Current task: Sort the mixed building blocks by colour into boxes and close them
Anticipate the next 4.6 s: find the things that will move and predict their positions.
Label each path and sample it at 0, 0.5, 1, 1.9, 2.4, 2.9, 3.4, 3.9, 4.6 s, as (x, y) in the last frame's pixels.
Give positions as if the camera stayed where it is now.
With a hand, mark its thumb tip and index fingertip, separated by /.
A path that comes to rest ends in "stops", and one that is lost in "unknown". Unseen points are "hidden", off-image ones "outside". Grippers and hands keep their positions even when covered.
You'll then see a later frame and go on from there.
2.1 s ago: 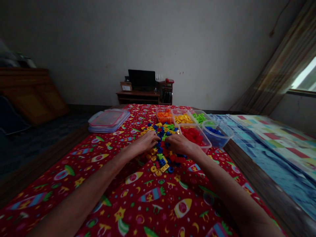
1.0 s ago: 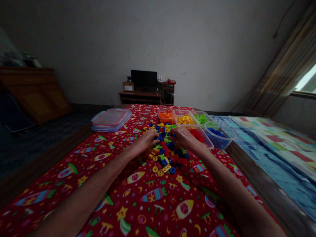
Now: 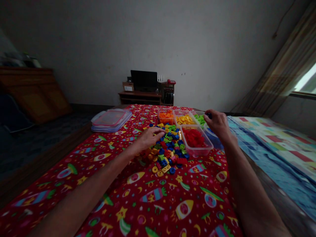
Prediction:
pile of mixed building blocks: (166, 147) (161, 142) (164, 145) (157, 150) (157, 150) (157, 150) (157, 150) (157, 150) (159, 138)
handful of blue blocks: hidden hidden hidden hidden (164, 135) (163, 135) (162, 136) (213, 118) hidden
left hand: (166, 134)/(167, 135) (188, 179)/(192, 177) (163, 142)/(164, 142) (154, 133)/(154, 129) (156, 138)/(155, 138) (153, 146)/(152, 146) (162, 134)/(159, 129) (157, 130)/(158, 133) (174, 161)/(179, 159)
right hand: (204, 116)/(203, 115) (203, 118)/(201, 117) (186, 126)/(183, 127) (167, 141)/(162, 135) (164, 139)/(161, 135) (166, 134)/(167, 130) (158, 142)/(158, 136) (206, 119)/(206, 117) (207, 113)/(204, 116)

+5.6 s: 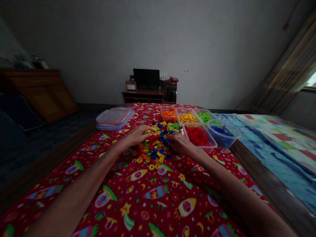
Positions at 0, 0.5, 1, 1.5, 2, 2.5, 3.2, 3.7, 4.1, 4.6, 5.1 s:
handful of blue blocks: hidden hidden hidden (158, 136) (176, 114) hidden hidden hidden hidden hidden hidden
left hand: (153, 134)/(153, 132) (143, 129)/(145, 128) (141, 131)/(145, 133) stops
right hand: (172, 142)/(167, 142) (160, 132)/(161, 133) (161, 138)/(160, 136) (159, 139)/(159, 137) (177, 117)/(174, 117) (218, 118)/(217, 117) (170, 134)/(167, 132) (166, 134)/(164, 135) (166, 134)/(163, 134) (165, 128)/(162, 124) (164, 133)/(161, 129)

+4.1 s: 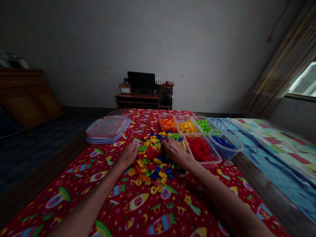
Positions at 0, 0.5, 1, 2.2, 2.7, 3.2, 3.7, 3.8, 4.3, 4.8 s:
pile of mixed building blocks: (157, 159) (157, 159) (157, 159) (157, 159) (168, 160) (157, 171) stops
handful of blue blocks: (164, 140) (167, 137) (166, 143) (226, 122) hidden hidden hidden hidden hidden hidden
left hand: (140, 144)/(142, 146) (140, 144)/(143, 148) (140, 144)/(143, 146) (153, 150)/(157, 150) (165, 166)/(168, 161) (150, 153)/(154, 149) (147, 165)/(152, 159) (146, 167)/(152, 161) (147, 154)/(148, 156) (147, 151)/(149, 147)
right hand: (167, 147)/(164, 146) (167, 142)/(163, 137) (166, 147)/(162, 142) (222, 126)/(223, 123) (187, 130)/(184, 129) (165, 159)/(160, 157) (166, 149)/(164, 144) (166, 151)/(162, 143) (165, 152)/(162, 152) (166, 152)/(164, 151)

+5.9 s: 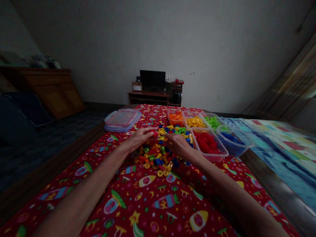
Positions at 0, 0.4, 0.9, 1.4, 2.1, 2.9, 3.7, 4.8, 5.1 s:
handful of red blocks: (155, 135) (154, 138) (163, 139) hidden hidden hidden hidden hidden hidden
left hand: (156, 133)/(158, 129) (161, 131)/(157, 133) (166, 132)/(163, 140) (154, 139)/(155, 136) (159, 139)/(159, 128) (160, 133)/(160, 131) (150, 131)/(152, 131) (149, 151)/(154, 147) (150, 148)/(154, 147)
right hand: (166, 143)/(163, 138) (166, 141)/(166, 135) (164, 141)/(164, 139) (205, 125)/(207, 126) (171, 138)/(168, 133) (201, 127)/(201, 126) (209, 127)/(204, 122) (178, 145)/(172, 143) (179, 142)/(170, 140)

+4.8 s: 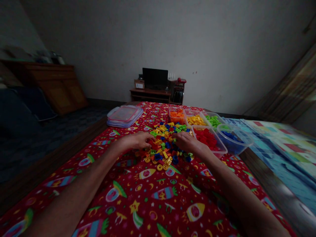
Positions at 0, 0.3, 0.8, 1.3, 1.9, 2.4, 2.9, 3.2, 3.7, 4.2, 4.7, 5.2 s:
pile of mixed building blocks: (164, 145) (164, 145) (164, 145) (164, 145) (164, 145) (164, 145) (164, 145) (164, 145) (173, 141) (169, 140) (162, 141) (166, 143)
handful of red blocks: hidden (151, 139) (157, 137) (163, 136) (162, 137) (174, 129) (190, 131) (200, 133) hidden hidden hidden hidden
left hand: (149, 146)/(155, 143) (151, 143)/(155, 143) (154, 148)/(157, 144) (167, 136)/(166, 133) (160, 125)/(166, 127) (161, 125)/(165, 128) (159, 132)/(162, 131) (197, 196)/(206, 190) (170, 147)/(173, 146) unknown
right hand: (178, 141)/(172, 139) (179, 139)/(170, 136) (179, 139)/(171, 134) (165, 143)/(160, 135) (165, 141)/(162, 139) (176, 134)/(172, 131) (184, 132)/(181, 132) (202, 128)/(200, 126) (186, 131)/(183, 134) (147, 172)/(143, 165) (169, 142)/(166, 139) (175, 137)/(176, 140)

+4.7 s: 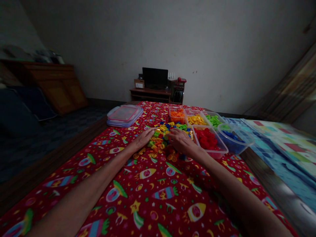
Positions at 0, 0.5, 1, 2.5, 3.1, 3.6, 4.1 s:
left hand: (155, 131)/(158, 130) (158, 139)/(158, 140) (157, 139)/(157, 139) (160, 139)/(164, 140) (151, 150)/(154, 150) (154, 153)/(153, 152) (155, 140)/(155, 140)
right hand: (169, 141)/(166, 138) (176, 137)/(176, 140) (174, 143)/(173, 147) (191, 119)/(188, 122) (172, 147)/(172, 149) (167, 146)/(168, 147) (165, 146)/(165, 149)

